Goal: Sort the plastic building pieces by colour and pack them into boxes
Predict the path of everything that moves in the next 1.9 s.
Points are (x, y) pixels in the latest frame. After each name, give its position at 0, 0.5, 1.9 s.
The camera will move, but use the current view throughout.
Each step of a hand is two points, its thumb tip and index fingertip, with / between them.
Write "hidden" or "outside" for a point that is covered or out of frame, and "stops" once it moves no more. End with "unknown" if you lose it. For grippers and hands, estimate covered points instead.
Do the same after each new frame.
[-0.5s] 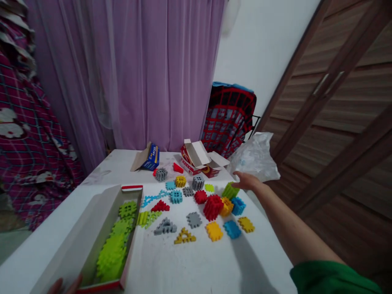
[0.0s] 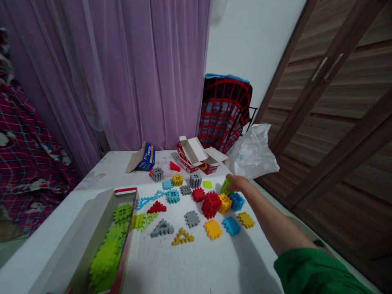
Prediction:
stack of lime green building pieces: (227, 184) (203, 171) (113, 215)
right hand: (227, 188)/(226, 178) (202, 177)/(199, 164) (116, 225)/(108, 206)

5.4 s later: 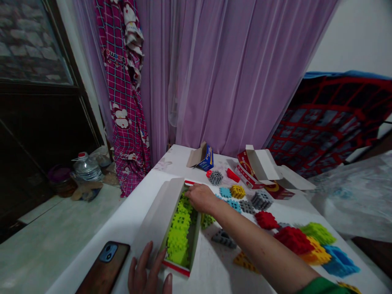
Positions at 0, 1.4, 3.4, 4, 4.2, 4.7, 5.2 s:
stack of lime green building pieces: (319, 233) (319, 233) (315, 228) (265, 186) (203, 189) (188, 188) (187, 194)
right hand: (191, 200)/(188, 200) (193, 202)/(190, 202) (310, 231)/(305, 221) (260, 195)/(253, 177) (203, 199)/(196, 179) (190, 197)/(183, 181) (189, 203)/(181, 186)

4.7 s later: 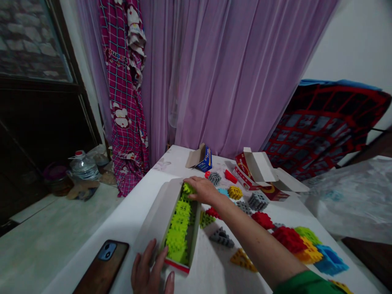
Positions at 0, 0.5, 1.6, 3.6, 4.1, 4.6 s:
stack of lime green building pieces: (188, 189) (187, 195) (182, 206) stops
stack of lime green building pieces: (307, 235) (307, 235) (307, 235) (307, 235) (301, 230) (278, 191)
right hand: (189, 198)/(183, 181) (188, 203)/(181, 186) (183, 219)/(176, 198) (309, 227)/(305, 217) (301, 237)/(299, 234) (276, 199)/(270, 188)

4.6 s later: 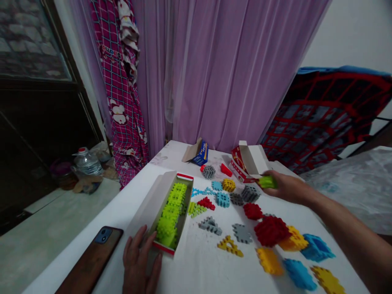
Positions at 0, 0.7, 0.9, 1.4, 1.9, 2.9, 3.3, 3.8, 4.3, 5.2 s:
stack of lime green building pieces: (266, 182) (172, 202) (171, 203) (171, 207) (166, 218) (167, 217) (163, 230) (166, 227) stops
right hand: (265, 190)/(260, 179) (176, 216)/(168, 196) (174, 220)/(166, 197) (173, 223)/(166, 200) (164, 234)/(159, 213) (168, 225)/(161, 214) (165, 238)/(164, 230) (201, 192)/(198, 193) (200, 214)/(196, 205) (202, 211)/(196, 196)

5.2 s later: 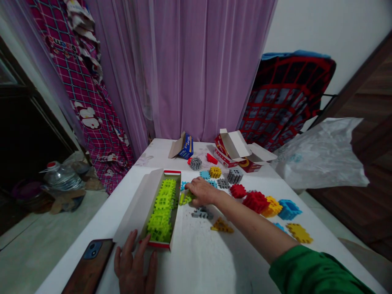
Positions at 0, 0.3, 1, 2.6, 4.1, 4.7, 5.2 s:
lime green triangular piece: (188, 196) (190, 178) (167, 177) (168, 185) (168, 185) (168, 185) hidden
small lime green building piece: (182, 199) (182, 199) (182, 199) (189, 180) (177, 187) hidden hidden
right hand: (193, 203)/(186, 190) (194, 184)/(186, 173) (172, 182)/(163, 175) (193, 183)/(190, 181) (184, 184)/(178, 189) (180, 171)/(177, 167) (187, 176)/(186, 178)

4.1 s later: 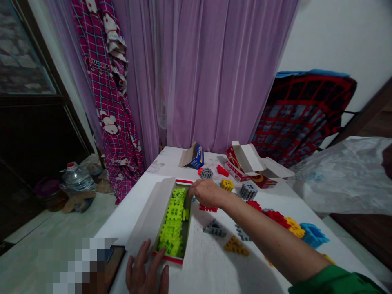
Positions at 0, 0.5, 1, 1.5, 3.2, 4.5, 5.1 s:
long red and green cardboard box: (173, 221) (173, 221) (170, 218) (177, 214) (172, 209) (180, 213) (181, 212)
right hand: (197, 195)/(190, 199) (192, 180)/(189, 176) (200, 187)/(197, 188) (212, 198)/(210, 203) (191, 177)/(189, 177) (206, 199)/(195, 193) (206, 200)/(198, 192)

